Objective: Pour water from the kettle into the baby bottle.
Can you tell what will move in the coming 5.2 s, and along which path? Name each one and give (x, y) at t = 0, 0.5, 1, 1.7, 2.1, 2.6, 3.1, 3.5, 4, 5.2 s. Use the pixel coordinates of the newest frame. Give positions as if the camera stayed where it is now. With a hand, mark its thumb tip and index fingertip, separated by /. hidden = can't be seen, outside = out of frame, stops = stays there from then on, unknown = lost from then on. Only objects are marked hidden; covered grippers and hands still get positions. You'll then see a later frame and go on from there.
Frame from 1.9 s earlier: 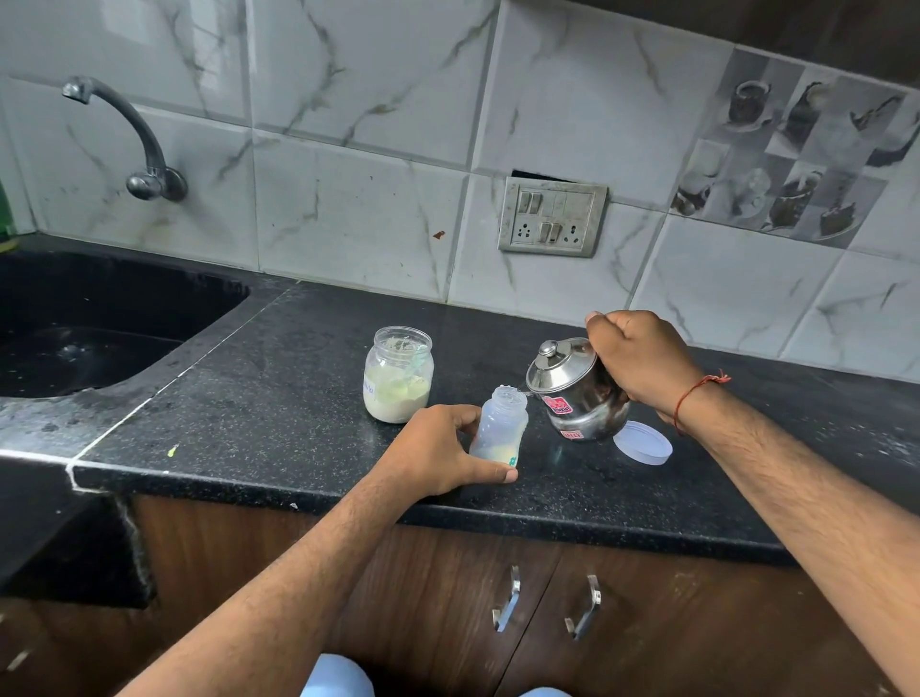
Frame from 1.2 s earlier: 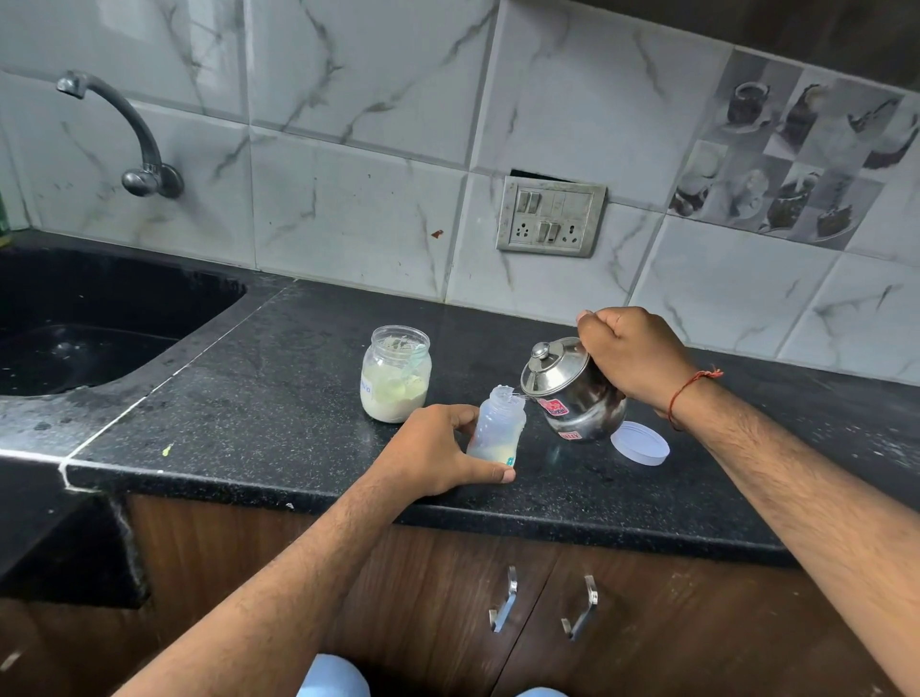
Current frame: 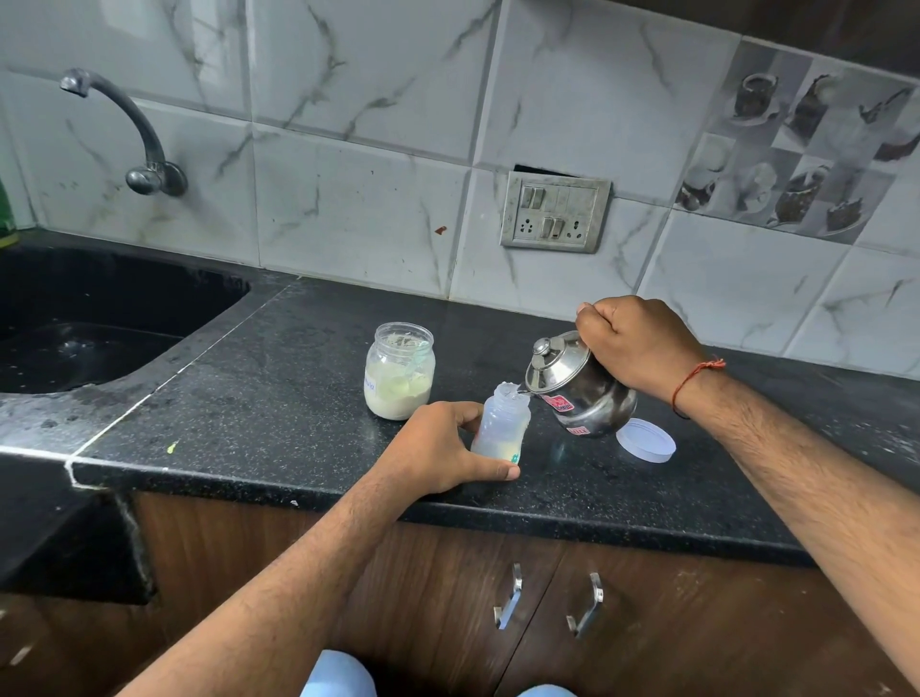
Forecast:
right hand: (586, 307)/(617, 348) (586, 305)/(615, 348) (584, 306)/(613, 347) (580, 304)/(611, 344) (576, 303)/(608, 345) (575, 303)/(608, 343) (573, 302)/(607, 338) stops

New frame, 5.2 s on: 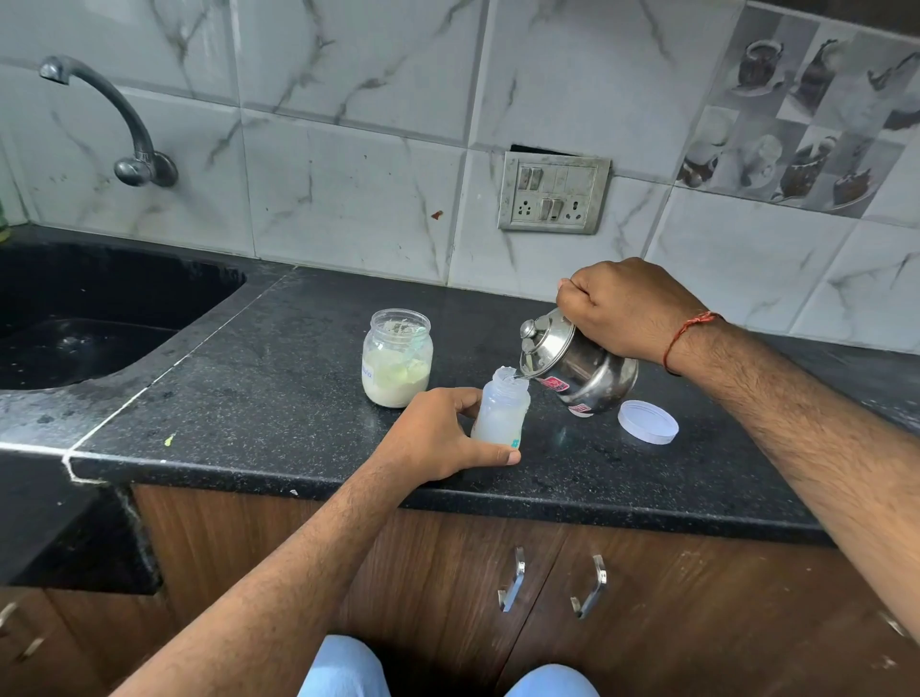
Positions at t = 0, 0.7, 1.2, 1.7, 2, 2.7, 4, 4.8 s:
small steel kettle: (581, 365) (580, 364) (580, 365) (579, 365) (579, 364) (578, 364) (576, 376) (543, 356)
right hand: (566, 280)/(600, 315) (566, 280)/(601, 315) (566, 281)/(599, 317) (565, 280)/(598, 317) (565, 281)/(598, 316) (564, 279)/(600, 315) (595, 299)/(621, 343) (600, 324)/(583, 349)

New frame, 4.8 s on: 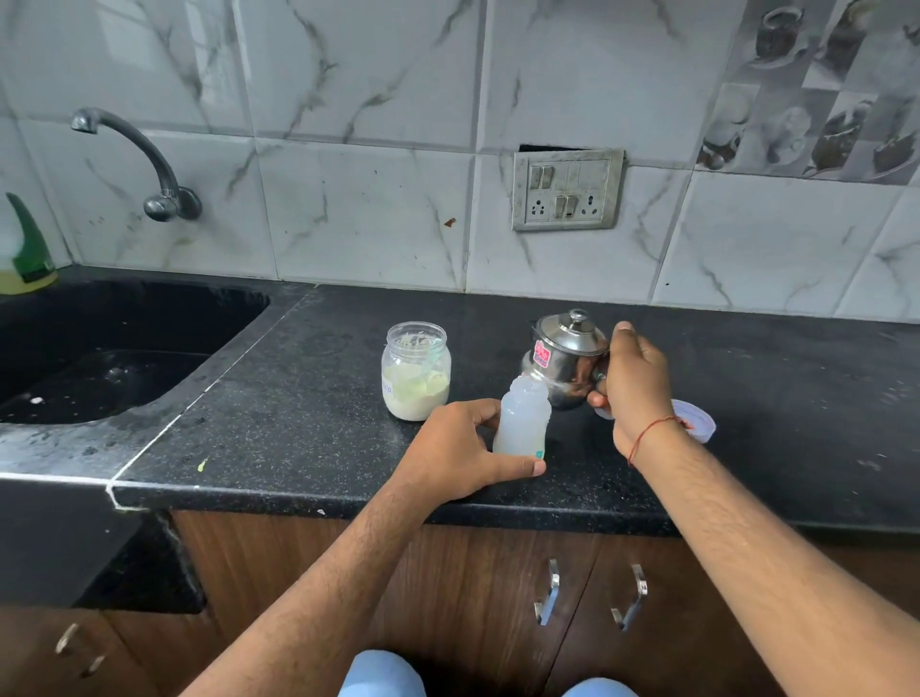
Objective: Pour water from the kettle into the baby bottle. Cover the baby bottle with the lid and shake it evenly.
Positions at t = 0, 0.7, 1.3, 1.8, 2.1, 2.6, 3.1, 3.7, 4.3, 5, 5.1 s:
small steel kettle: (565, 361) (513, 369) (501, 365) stops
teal and clear bottle lid: hidden (618, 394) (618, 394) (613, 398) (614, 382) (560, 374) (535, 378) stops
right hand: (623, 324)/(606, 351) (557, 330)/(545, 361) (618, 378)/(653, 358) (589, 406)/(619, 380) (589, 402)/(615, 354) (558, 406)/(545, 349) (542, 401)/(532, 347) (521, 413)/(533, 340) (523, 423)/(544, 367) (525, 418)/(539, 373) (526, 417)/(544, 381)

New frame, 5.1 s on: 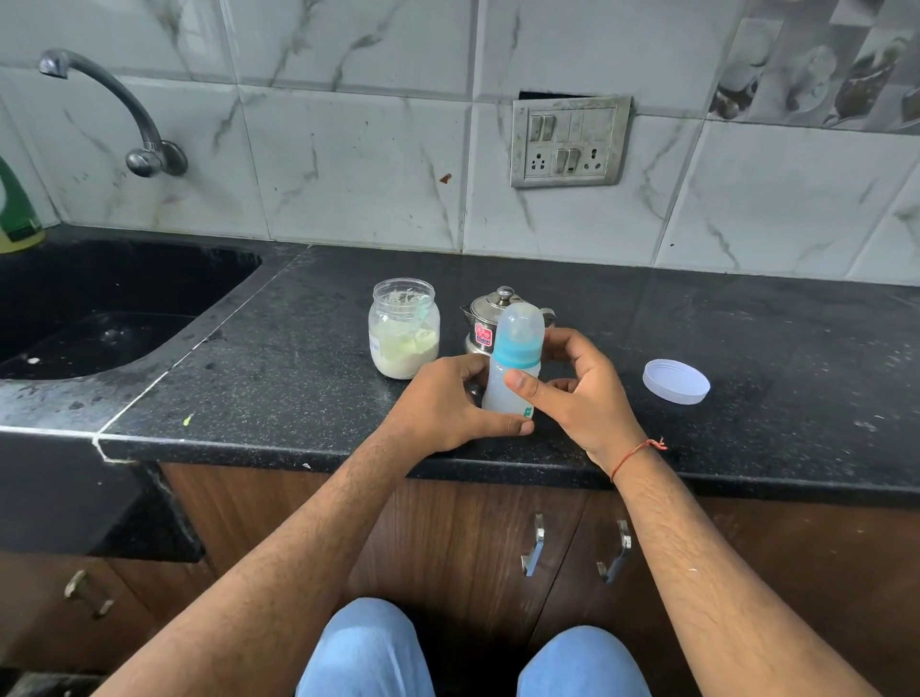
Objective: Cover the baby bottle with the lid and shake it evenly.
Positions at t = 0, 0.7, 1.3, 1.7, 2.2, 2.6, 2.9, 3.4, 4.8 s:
translucent baby bottle: (510, 388) (510, 388) (513, 391) (520, 395) (520, 389) (519, 391) (520, 389) (522, 396) (553, 350)
teal and clear bottle lid: (519, 335) (518, 335) (523, 337) (530, 339) (530, 335) (530, 340) (533, 341) (530, 337) (612, 311)
left hand: (527, 425)/(510, 374) (526, 423)/(505, 371) (539, 423)/(515, 372) (535, 429)/(522, 385) (544, 422)/(517, 387) (537, 423)/(522, 389) (541, 416)/(517, 383) (491, 387)/(495, 348) (489, 352)/(492, 332)
right hand: (511, 372)/(531, 336) (524, 357)/(516, 340) (517, 357)/(506, 337) (529, 351)/(517, 333) (519, 352)/(513, 335) (518, 369)/(509, 347) (514, 367)/(515, 341) (497, 386)/(525, 348) (551, 348)/(633, 281)

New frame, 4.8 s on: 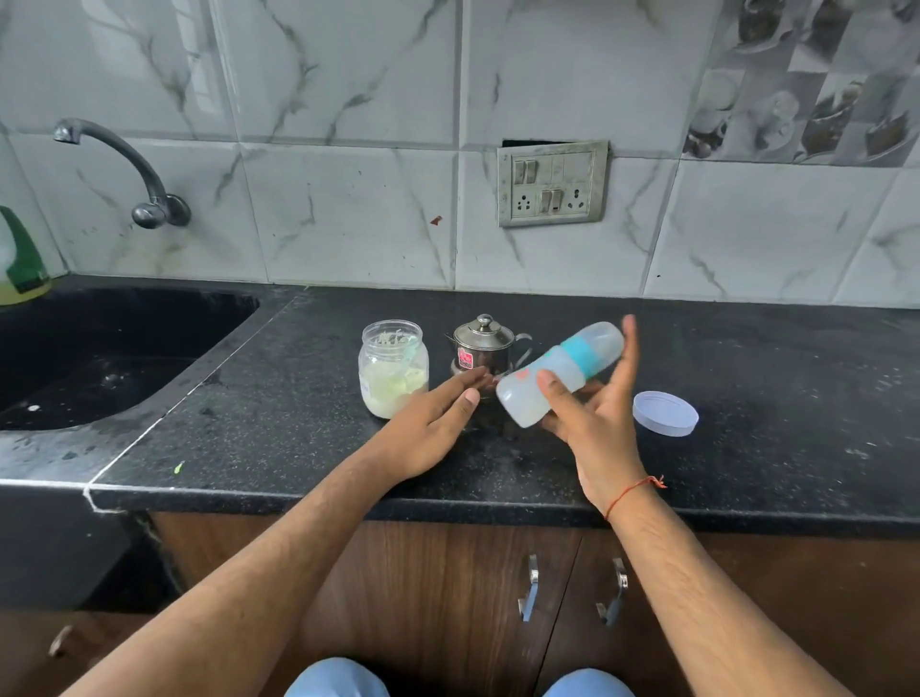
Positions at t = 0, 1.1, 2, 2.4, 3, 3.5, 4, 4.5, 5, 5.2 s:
translucent baby bottle: (538, 388) (572, 370) (571, 371) (528, 408) (553, 389) (538, 406) (529, 419) stops
teal and clear bottle lid: (592, 349) (630, 365) (628, 361) (566, 363) (607, 361) (583, 364) (565, 368) stops
left hand: (477, 392)/(481, 370) (463, 387)/(477, 377) (472, 394)/(480, 383) (475, 395)/(483, 387) (472, 398)/(485, 388) (476, 398)/(484, 387) (480, 403)/(492, 390) (491, 423)/(486, 390) (501, 440)/(487, 389) (499, 445)/(487, 388)
right hand: (535, 386)/(612, 319) (576, 367)/(609, 350) (580, 364)/(610, 348) (546, 380)/(577, 341) (573, 367)/(601, 346) (560, 374)/(585, 347) (551, 382)/(575, 350) stops

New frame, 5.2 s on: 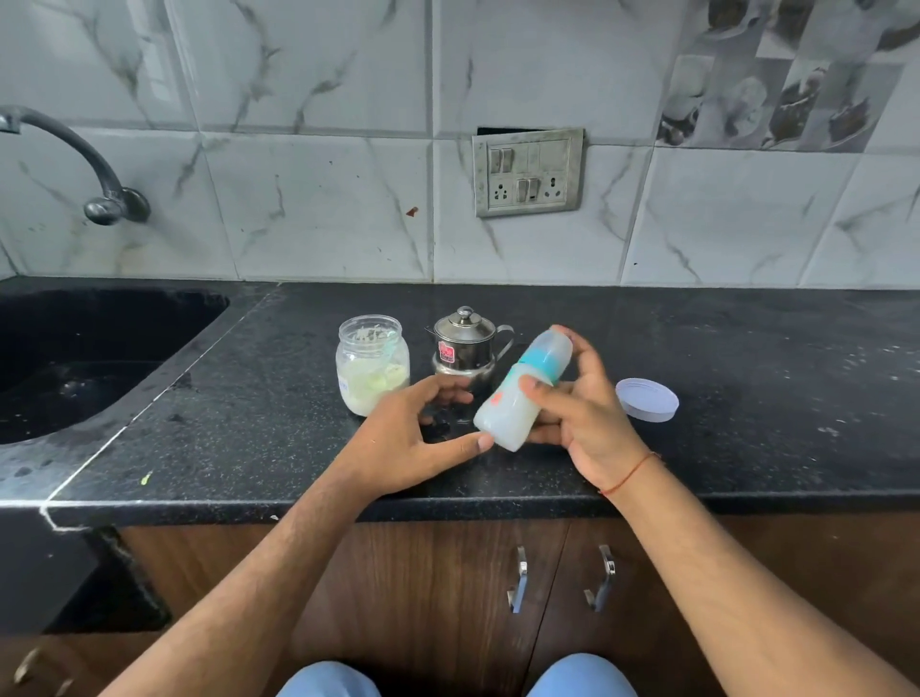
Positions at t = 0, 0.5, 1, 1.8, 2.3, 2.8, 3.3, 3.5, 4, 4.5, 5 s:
translucent baby bottle: (512, 407) (509, 400) (490, 410) (480, 402) (473, 405) (476, 393) (532, 376) (554, 361) (536, 378) (513, 403) (504, 412)
teal and clear bottle lid: (546, 356) (547, 350) (525, 355) (528, 363) (521, 365) (517, 353) (582, 352) (605, 356) (587, 352) (555, 356) (536, 360)
left hand: (482, 438)/(467, 381) (483, 438)/(471, 381) (487, 438)/(483, 397) (478, 434)/(474, 378) (487, 444)/(468, 387) (491, 431)/(471, 377) (496, 445)/(458, 354) (495, 448)/(459, 356) (496, 457)/(471, 368) stops
right hand: (533, 371)/(557, 336) (519, 381)/(551, 331) (516, 376)/(532, 333) (515, 380)/(528, 344) (510, 384)/(522, 337) (476, 407)/(526, 335) (541, 356)/(571, 338) (558, 351)/(582, 341) (550, 354)/(573, 337) (533, 368)/(558, 338) (523, 376)/(546, 342)

